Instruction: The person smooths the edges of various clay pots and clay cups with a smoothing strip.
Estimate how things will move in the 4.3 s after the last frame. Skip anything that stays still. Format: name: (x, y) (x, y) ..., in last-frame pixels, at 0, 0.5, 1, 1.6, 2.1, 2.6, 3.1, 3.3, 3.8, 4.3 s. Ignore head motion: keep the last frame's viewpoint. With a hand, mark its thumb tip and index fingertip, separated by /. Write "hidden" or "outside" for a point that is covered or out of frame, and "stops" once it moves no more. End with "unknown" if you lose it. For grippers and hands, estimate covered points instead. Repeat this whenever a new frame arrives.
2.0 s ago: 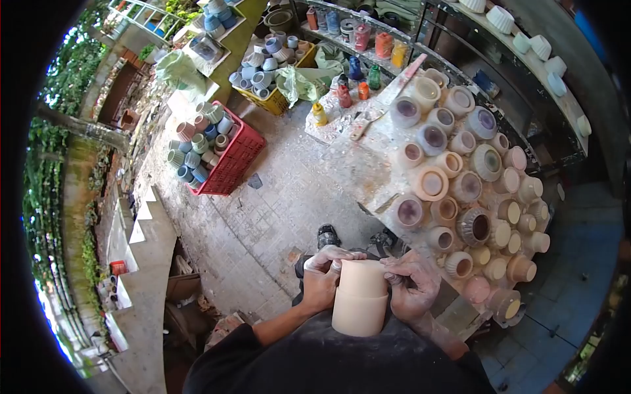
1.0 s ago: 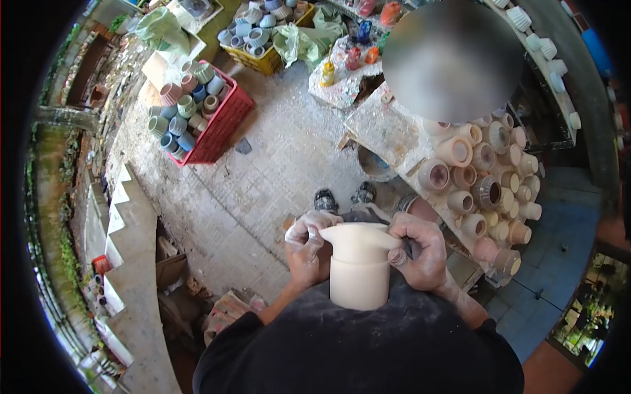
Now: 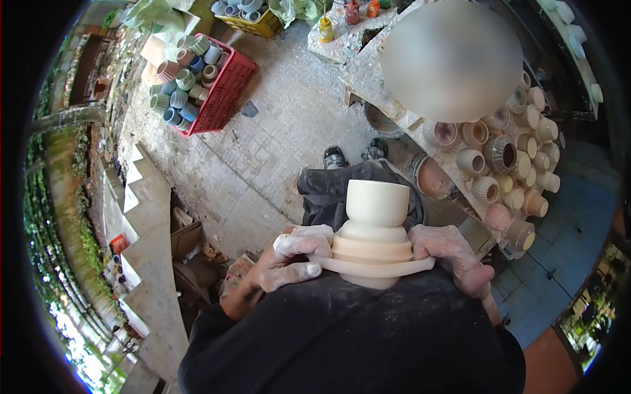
cream flexible rubber mold: (372, 260) (382, 239) (386, 161) (417, 158) (415, 141) (396, 86) (402, 81) (409, 81) (426, 89) (428, 92)
small cream clay pot: (377, 207) (374, 181) (388, 128) (416, 127) hidden hidden hidden hidden hidden hidden
left hand: (320, 276)/(317, 272) (337, 272)/(336, 260) (370, 164)/(355, 171) (403, 160)/(395, 134) (401, 144)/(408, 116) (387, 87)/(400, 68) (386, 83)/(404, 67) (398, 85)/(413, 67) (409, 90)/(423, 72) (413, 101)/(426, 76)
right hand: (503, 281)/(424, 270) (415, 258)/(432, 241) (406, 163)/(412, 158) (431, 169)/(432, 137) (419, 143)/(416, 114) (407, 98)/(411, 73) (410, 93)/(416, 72) (416, 95)/(420, 74) (434, 99)/(439, 77) (435, 103)/(437, 87)

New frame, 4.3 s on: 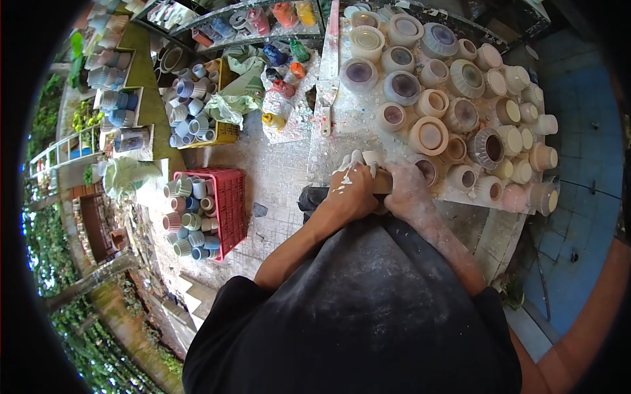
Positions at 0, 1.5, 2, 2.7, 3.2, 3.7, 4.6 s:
cream flexible rubber mold: (381, 182) (380, 186) (375, 189) (380, 196) (372, 214) (337, 237) (200, 289)
small cream clay pot: hidden hidden hidden hidden (366, 178) (303, 207) (187, 281)
left hand: (371, 200)/(371, 164) (367, 190)/(374, 159) (367, 194)/(358, 173) (367, 206)/(354, 184) (359, 181)/(377, 187) (321, 221)/(317, 207) (184, 282)/(191, 273)
right hand: (392, 189)/(386, 171) (393, 187)/(393, 176) (393, 192)/(399, 177) (396, 198)/(401, 182) (391, 214)/(389, 195) (352, 242)/(344, 220) (194, 298)/(196, 278)

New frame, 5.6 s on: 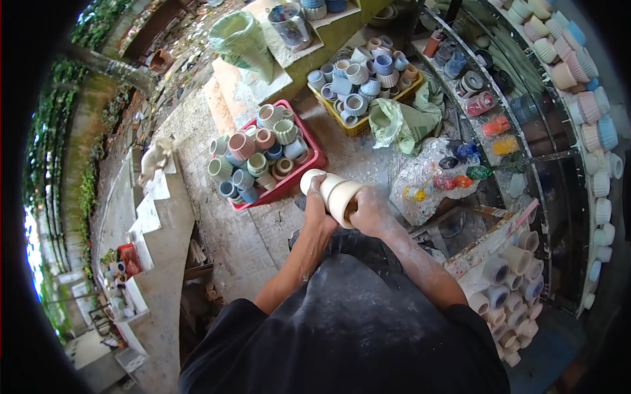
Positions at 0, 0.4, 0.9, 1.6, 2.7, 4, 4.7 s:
cream flexible rubber mold: (343, 199) (358, 107) (356, 46) (363, 86) (396, 184) (402, 161) (408, 198)
small cream clay pot: (313, 182) (332, 100) (336, 37) (360, 73) (322, 66) (328, 61) (328, 61)
left hand: (323, 174)/(333, 176) (341, 90)/(349, 94) (346, 34)/(351, 43) (364, 72)/(364, 79) (325, 65)/(320, 69) (334, 63)/(331, 60) (432, 181)/(429, 194)
right hand: (346, 208)/(349, 201) (366, 113)/(366, 110) (364, 36)/(387, 22) (353, 79)/(369, 80) (391, 177)/(402, 185) (395, 158)/(415, 160) (434, 206)/(445, 191)

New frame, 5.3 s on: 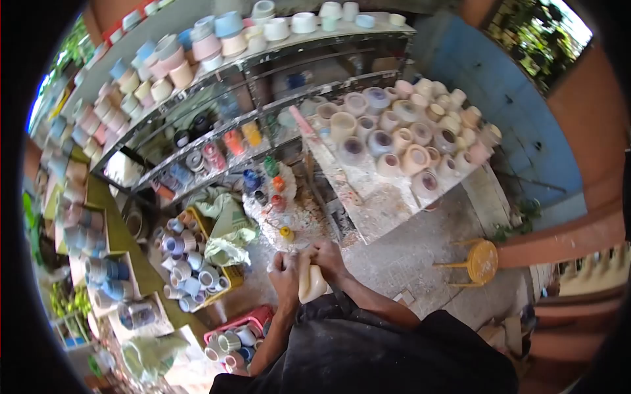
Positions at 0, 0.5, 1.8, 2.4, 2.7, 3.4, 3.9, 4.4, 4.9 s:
cream flexible rubber mold: (310, 279) (334, 280) (465, 264) (475, 191) (471, 163) (474, 148) (477, 156) (475, 156) (468, 159)
left hand: (292, 254)/(294, 259) (347, 300)/(326, 290) (469, 267)/(461, 259) (484, 193)/(486, 190) (483, 159)/(471, 153) (476, 146)/(470, 139) (478, 155)/(472, 151) (474, 153)/(469, 146) (465, 159)/(461, 148)
right hand: (302, 256)/(309, 255) (335, 265)/(338, 266) (471, 263)/(476, 266) (480, 191)/(481, 191) (478, 168)/(479, 167) (482, 146)/(479, 133) (486, 150)/(481, 137) (485, 153)/(479, 137) (481, 156)/(472, 141)

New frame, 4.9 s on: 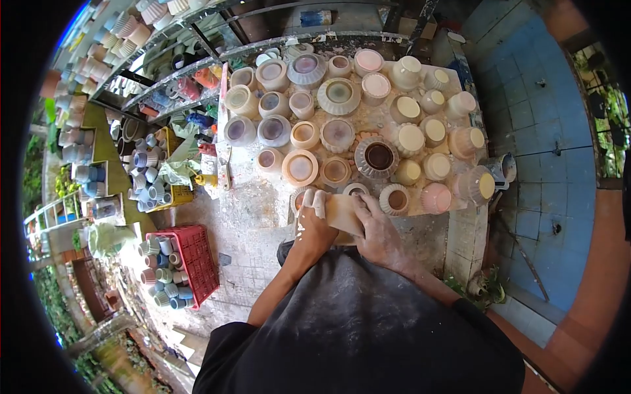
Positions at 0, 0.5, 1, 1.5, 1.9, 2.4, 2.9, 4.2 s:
cream flexible rubber mold: (343, 215) (350, 201) (356, 191) (381, 112) (376, 115) (377, 112) (377, 112) hidden
translucent mold with pink pot: (376, 88) (376, 88) (376, 88) (376, 88) (376, 88) (373, 85) (373, 83) (212, 266)
left hand: (333, 214)/(329, 195) (336, 199)/(330, 181) (327, 182)/(336, 176) (275, 234)/(279, 231) (305, 261)/(300, 260) (315, 308)/(317, 308) (285, 291)/(285, 291) (198, 265)/(212, 250)
right hand: (354, 227)/(353, 196) (370, 191)/(366, 183) (358, 208)/(364, 159) (384, 118)/(386, 91) (375, 121)/(375, 97) (371, 98)/(376, 80) (375, 82)/(381, 63) (199, 278)/(193, 252)

